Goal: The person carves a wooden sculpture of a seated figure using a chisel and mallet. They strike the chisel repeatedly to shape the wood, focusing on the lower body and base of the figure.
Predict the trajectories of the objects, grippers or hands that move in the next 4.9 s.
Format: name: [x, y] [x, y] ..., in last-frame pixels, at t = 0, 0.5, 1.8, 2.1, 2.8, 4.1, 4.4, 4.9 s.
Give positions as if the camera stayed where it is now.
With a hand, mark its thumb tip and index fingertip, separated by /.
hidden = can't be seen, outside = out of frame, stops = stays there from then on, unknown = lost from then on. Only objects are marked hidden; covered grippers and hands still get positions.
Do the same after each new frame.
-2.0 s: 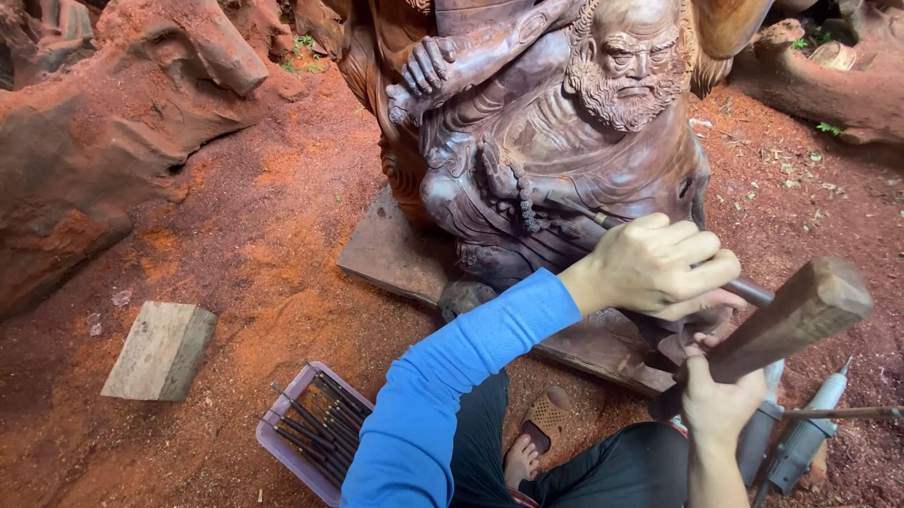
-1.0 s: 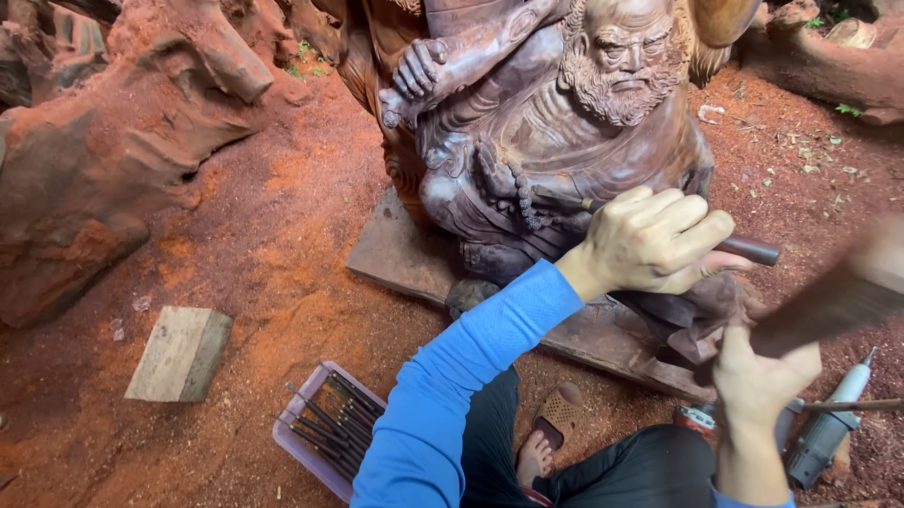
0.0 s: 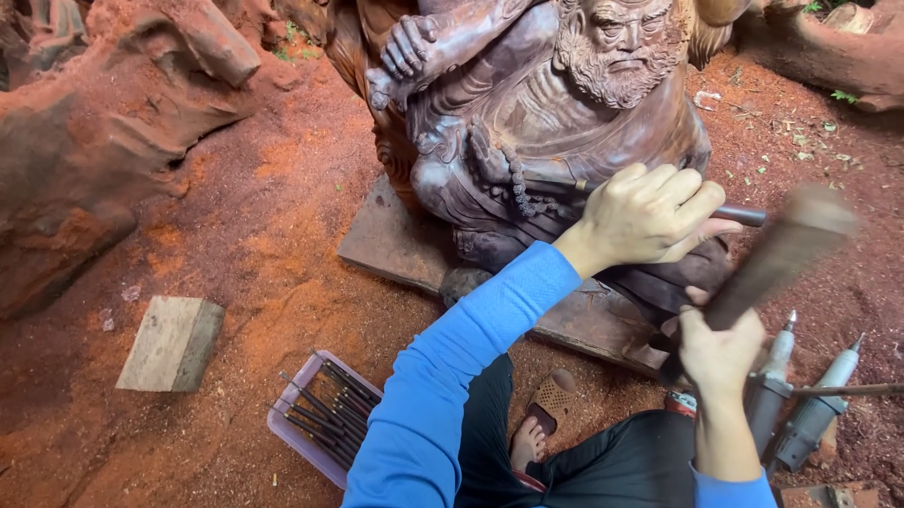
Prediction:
wood-handled carving chisel: [647, 196] [650, 204] [656, 196] [658, 192] [661, 176] [651, 248] [651, 241] [648, 273]
club-shaped wooden mallet: [756, 279] [742, 276] [795, 261] [823, 250] [791, 236] [795, 321] [757, 301] [782, 348]
left hand: [744, 225]/[697, 203] [742, 237]/[712, 206] [761, 217]/[716, 194] [766, 205]/[715, 187] [764, 176]/[731, 144] [746, 291]/[719, 245] [745, 277]/[718, 235] [732, 329]/[705, 291]
right hand: [692, 301]/[695, 291] [681, 304]/[693, 296] [735, 289]/[739, 273] [750, 290]/[756, 273] [738, 272]/[745, 259] [722, 330]/[719, 320] [707, 324]/[723, 312] [715, 356]/[725, 347]

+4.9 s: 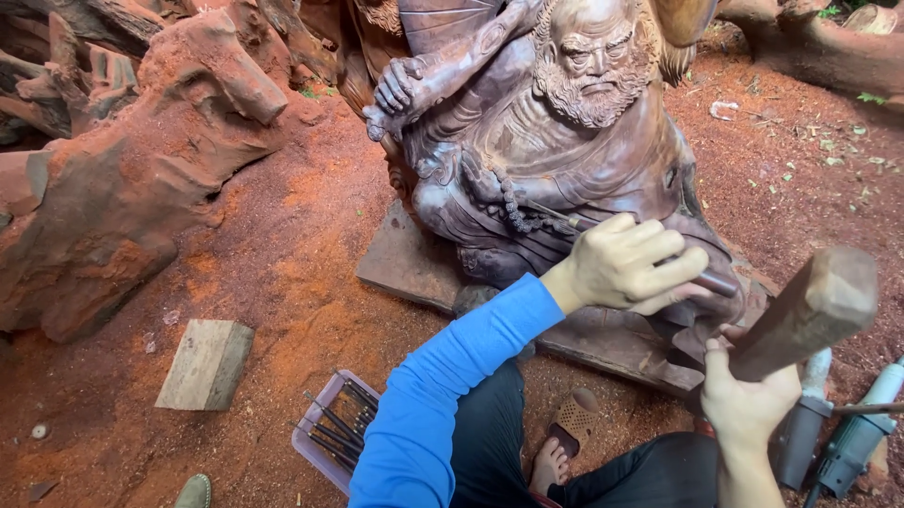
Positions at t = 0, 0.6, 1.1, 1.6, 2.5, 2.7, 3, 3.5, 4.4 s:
wood-handled carving chisel: [633, 246] [630, 236] [634, 272] [631, 262] [622, 270] [621, 271] [616, 276] [620, 268] [600, 253]
club-shaped wooden mallet: [785, 327] [757, 306] [760, 335] [737, 350] [728, 371] [758, 382] [732, 373] [735, 343] [698, 336]
left hand: [709, 290]/[687, 260] [703, 274]/[687, 239] [704, 322]/[685, 286] [695, 308]/[674, 277] [683, 321]/[658, 289] [676, 323]/[664, 288] [670, 337]/[659, 295] [682, 315]/[664, 281] [675, 298]/[662, 267]
right hand: [720, 338]/[729, 330] [698, 322]/[704, 313] [696, 342]/[707, 336] [675, 347]/[678, 349] [665, 360]/[680, 361] [681, 356]/[689, 360] [670, 355]/[674, 350] [677, 342]/[684, 336] [649, 346]/[657, 348]

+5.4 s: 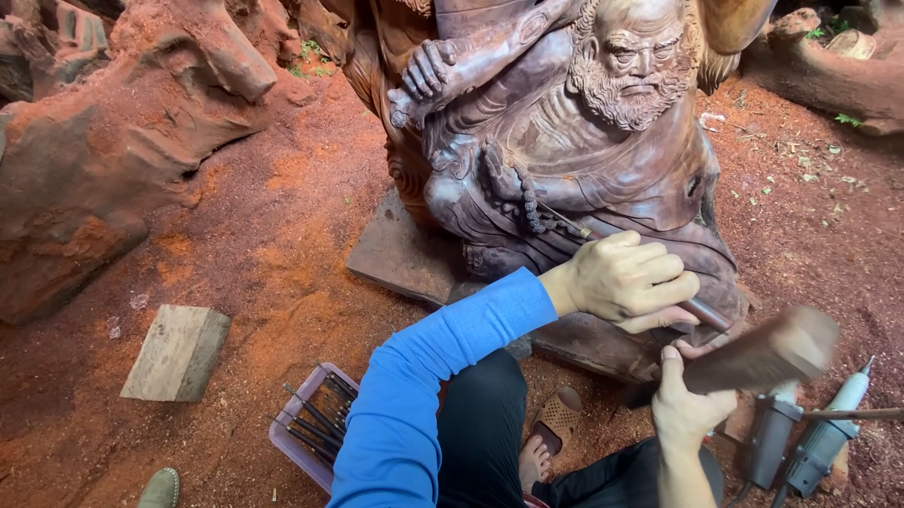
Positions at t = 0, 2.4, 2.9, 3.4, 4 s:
wood-handled carving chisel: [633, 264] [596, 238] [600, 315] [675, 236] [697, 209]
club-shaped wooden mallet: [742, 363] hidden hidden [722, 436] [833, 385]
left hand: [695, 314]/[677, 284] [656, 311]/[645, 279] [646, 375]/[637, 341] [757, 282]/[732, 245] [793, 231]/[760, 199]

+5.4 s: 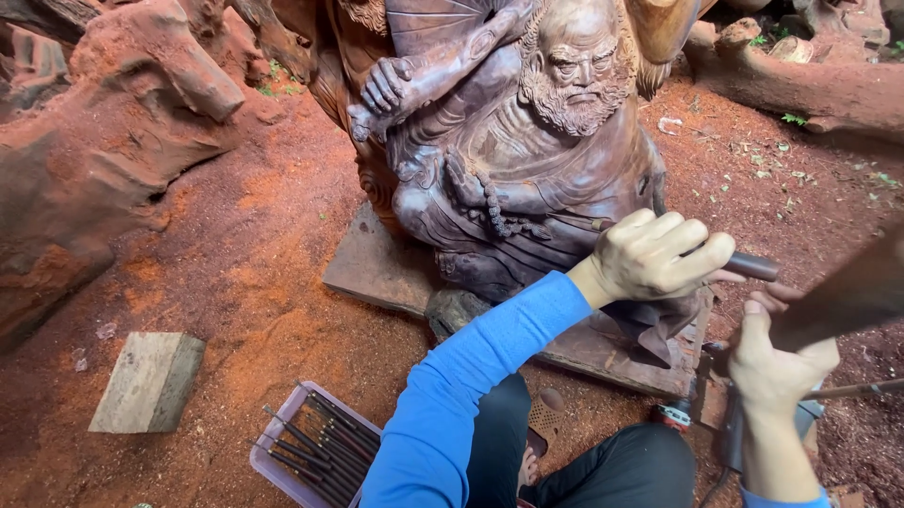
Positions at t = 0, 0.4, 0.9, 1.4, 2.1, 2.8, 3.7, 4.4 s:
wood-handled carving chisel: [661, 243] [653, 239] [667, 230] [672, 235] [657, 241] [645, 244] [673, 213] [672, 234]
club-shaped wooden mallet: [831, 310] [774, 290] [862, 346] [823, 264] [829, 327] [815, 315] [824, 302] [836, 326]
left hand: [744, 272]/[720, 241] [732, 277]/[706, 238] [758, 265]/[725, 230] [750, 264]/[724, 233] [730, 283]/[711, 246] [714, 282]/[702, 250] [762, 238]/[727, 210] [753, 269]/[724, 230]
right hand: [758, 298]/[767, 290] [728, 318]/[743, 297] [803, 319]/[827, 307] [772, 290]/[789, 272] [759, 306]/[770, 293] [733, 311]/[741, 306] [790, 288]/[783, 275] [790, 304]/[801, 292]

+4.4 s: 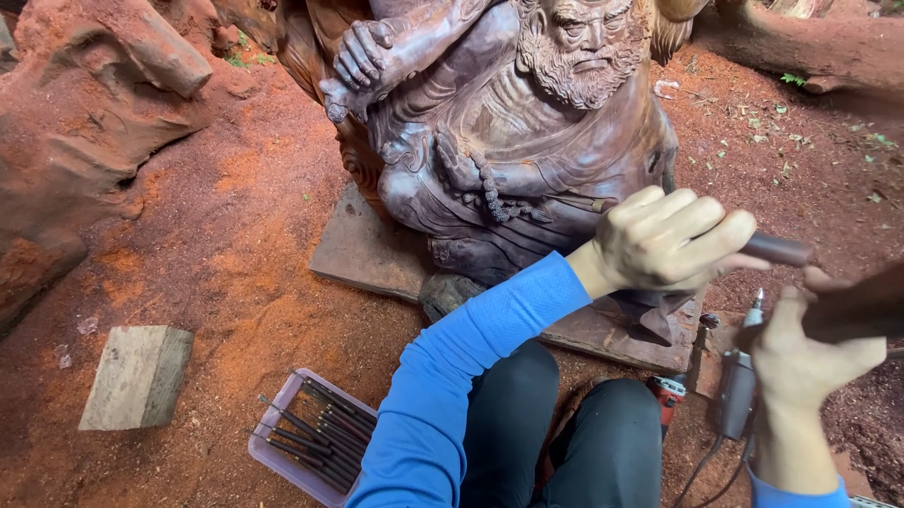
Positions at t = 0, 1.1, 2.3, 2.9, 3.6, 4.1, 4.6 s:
wood-handled carving chisel: [681, 224] [662, 241] [679, 214] [659, 247] [647, 239] [659, 260] [690, 222]
club-shaped wooden mallet: [847, 312] [793, 295] [821, 264] [833, 313] [772, 294] [730, 353] [726, 372]
left hand: [773, 265]/[740, 219] [741, 292]/[720, 247] [768, 252]/[735, 213] [740, 301]/[721, 253] [721, 283]/[704, 246] [730, 314]/[741, 268] [742, 239]/[770, 202]
right hand: [798, 289]/[810, 276] [726, 300]/[726, 291] [762, 292]/[759, 274] [758, 300]/[769, 290] [720, 304]/[725, 289] [672, 376]/[690, 362] [646, 404]/[648, 402]

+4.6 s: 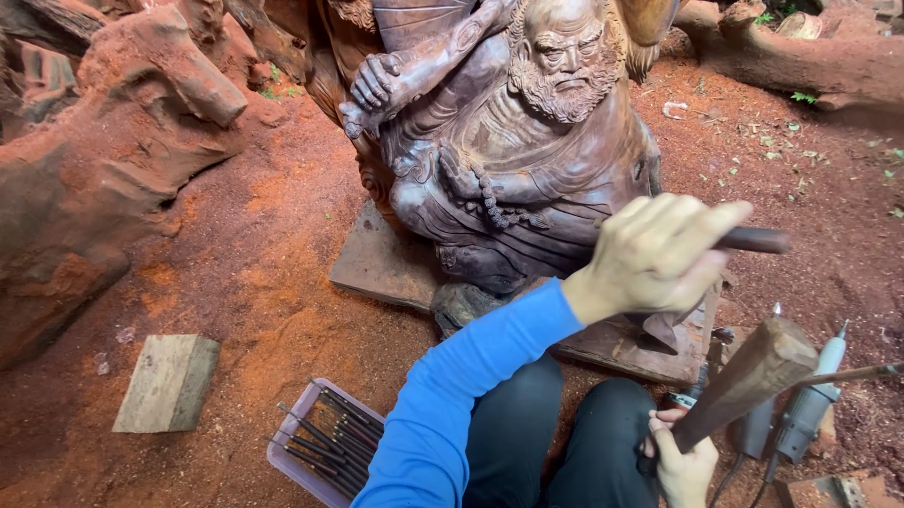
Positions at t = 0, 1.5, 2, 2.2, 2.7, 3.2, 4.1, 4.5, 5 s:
wood-handled carving chisel: [671, 230] [526, 248] [515, 259] [510, 250] [555, 333] [607, 426] [648, 205] [649, 206] [646, 222]
club-shaped wooden mallet: [734, 387] [440, 352] [443, 360] [480, 351] [639, 437] [644, 389] [795, 427] [805, 321] [795, 309]
left hand: [721, 246]/[742, 209] [540, 252]/[535, 254] [530, 262]/[526, 266] [516, 253]/[509, 264] outside [653, 459]/[663, 436] [745, 224]/[734, 188] [736, 229]/[721, 192] [717, 252]/[712, 220]
right hand: [655, 420]/[657, 417] [508, 417]/[522, 377] [513, 417]/[519, 380] [513, 425]/[525, 391] [599, 500]/[600, 484] [602, 463]/[608, 472] [734, 434]/[734, 430] [781, 316]/[788, 274] [765, 295]/[769, 281]

